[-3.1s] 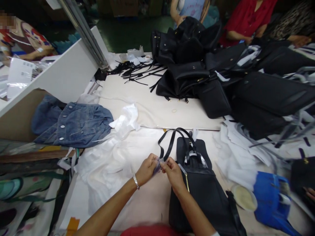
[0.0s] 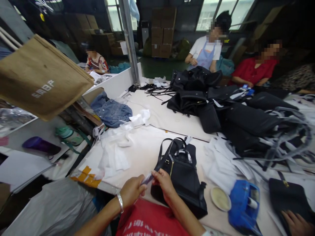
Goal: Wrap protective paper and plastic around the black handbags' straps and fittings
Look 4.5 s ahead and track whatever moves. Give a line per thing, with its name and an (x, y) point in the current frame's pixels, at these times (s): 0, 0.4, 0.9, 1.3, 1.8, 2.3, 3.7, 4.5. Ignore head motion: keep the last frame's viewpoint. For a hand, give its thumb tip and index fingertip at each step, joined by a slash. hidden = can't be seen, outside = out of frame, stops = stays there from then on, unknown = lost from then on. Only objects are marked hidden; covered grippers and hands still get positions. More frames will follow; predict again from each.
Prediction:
black handbag with gold zipper: (181, 178) (178, 172) (185, 176) (193, 183) (200, 185) (199, 181) (185, 172) (183, 173)
clear plastic strap sleeve: (146, 180) (141, 179) (149, 177) (157, 187) (163, 189) (172, 178) (173, 160) (171, 157)
left hand: (149, 186)/(148, 187) (144, 170)/(142, 173) (149, 171)/(147, 175) (157, 179)/(154, 182) (164, 181)/(161, 184) (172, 174)/(169, 177) (174, 157)/(170, 159) (172, 155)/(171, 156)
right hand: (154, 171)/(154, 175) (152, 165)/(149, 166) (159, 166)/(155, 164) (169, 170)/(163, 169) (182, 168)/(173, 166) (185, 164)/(178, 166) (176, 155)/(173, 153) (177, 154)/(176, 155)

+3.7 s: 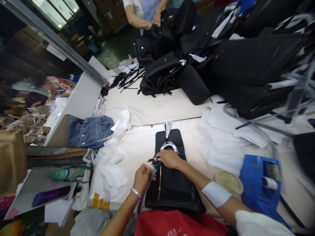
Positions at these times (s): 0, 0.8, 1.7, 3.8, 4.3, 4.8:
black handbag with gold zipper: (172, 178) (173, 176) (173, 176) (175, 169) (171, 180) (166, 196)
clear plastic strap sleeve: (153, 172) (156, 163) (161, 157) (162, 161) (158, 169) (153, 178)
left hand: (153, 167)/(150, 171) (157, 159)/(156, 161) (162, 153)/(162, 154) (170, 156)/(167, 152) unknown
right hand: (158, 159)/(156, 158) (162, 154)/(163, 155) (170, 155)/(167, 155) unknown

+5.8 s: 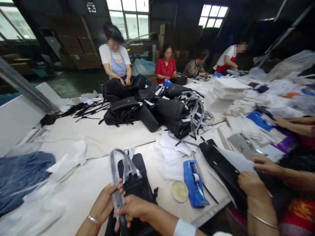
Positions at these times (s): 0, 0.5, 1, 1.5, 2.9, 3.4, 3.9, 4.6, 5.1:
black handbag with gold zipper: (135, 197) (135, 189) (135, 201) (135, 206) (127, 218) (127, 218) (127, 218) (117, 226) (122, 223)
clear plastic strap sleeve: (114, 167) (118, 159) (108, 161) (106, 166) stops
small white protective paper sheet: hidden hidden hidden (166, 166) outside outside outside outside outside
left hand: (121, 184)/(121, 182) (122, 180)/(118, 188) (106, 187)/(103, 187) (111, 224)/(112, 223) outside outside outside/(87, 234) outside/(101, 225) outside/(109, 227)
right hand: (113, 215)/(116, 218) (146, 177)/(145, 179) (168, 174)/(166, 168) (169, 165)/(169, 166) unknown

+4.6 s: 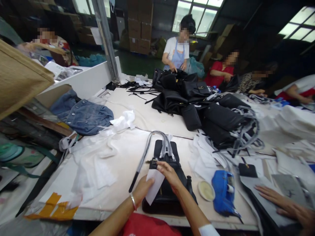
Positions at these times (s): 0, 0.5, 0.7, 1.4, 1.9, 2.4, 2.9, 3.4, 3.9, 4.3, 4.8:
black handbag with gold zipper: (168, 182) (173, 182) (174, 182) (169, 183) (169, 182) (171, 179) (172, 176) (171, 179) (168, 182) (167, 185) (168, 179)
small white protective paper sheet: (154, 184) (161, 187) (162, 187) (155, 184) (155, 173) (159, 172) (161, 169) (162, 170) (162, 173) (163, 174) (166, 171)
left hand: (156, 179)/(157, 174) (162, 181)/(163, 179) (164, 181)/(164, 179) (156, 178)/(157, 176) (157, 167)/(159, 163) (164, 169)/(166, 165) (165, 169)/(168, 167) (163, 164)/(165, 162) (165, 167)/(167, 172) (167, 169)/(171, 175) (169, 173)/(171, 173)
right hand: (159, 168)/(157, 164) (164, 162)/(162, 166) (166, 162)/(164, 166) (162, 167)/(163, 167) (161, 170)/(160, 167) (165, 165)/(163, 163) (166, 163)/(166, 161) (169, 162)/(167, 158) (167, 168)/(164, 168) (170, 169)/(168, 173) (171, 169)/(169, 174)

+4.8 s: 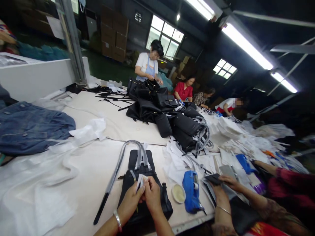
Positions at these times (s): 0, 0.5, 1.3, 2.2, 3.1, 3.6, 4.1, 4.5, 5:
black handbag with gold zipper: (144, 190) (145, 195) (152, 197) (153, 186) (157, 192) (156, 193) (156, 191) (152, 194) (149, 191)
small white protective paper sheet: (141, 183) (144, 182) (148, 183) (152, 182) (147, 193) (145, 193) (145, 192) (145, 188) (145, 183)
left hand: (145, 184)/(147, 183) (147, 184)/(148, 191) (151, 183)/(149, 185) (149, 189)/(153, 187) (154, 186)/(148, 182) (152, 187)/(147, 182) (152, 186)/(147, 181) (150, 183)/(145, 181) (147, 181)/(143, 180)
right hand: (146, 179)/(144, 185) (147, 178)/(146, 181) (153, 181)/(151, 181) (155, 181)/(152, 182) (210, 199)/(209, 200) (207, 204)/(207, 210) (205, 212)/(205, 217) (177, 194)/(173, 194) (151, 181)/(149, 175)

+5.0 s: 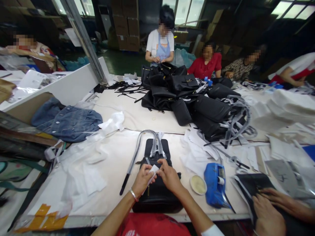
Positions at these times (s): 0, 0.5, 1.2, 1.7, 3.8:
small white protective paper sheet: (153, 172) (145, 175) stops
left hand: (155, 171)/(152, 169) (149, 166)/(151, 166) (147, 172)/(151, 177) (144, 176)/(149, 176) (152, 179)/(151, 179)
right hand: (160, 171)/(158, 165) (154, 166)/(154, 163) (152, 165)/(153, 161) (148, 179)/(147, 172) (230, 218)/(229, 222)

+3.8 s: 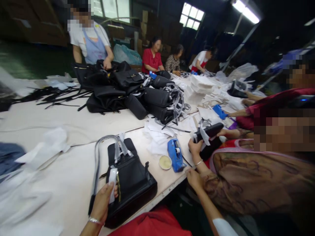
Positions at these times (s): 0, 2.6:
black handbag with gold zipper: (130, 182) (126, 174)
left hand: (118, 182)/(119, 183) (108, 175)/(113, 176)
right hand: (188, 173)/(188, 176) (146, 144)/(147, 143)

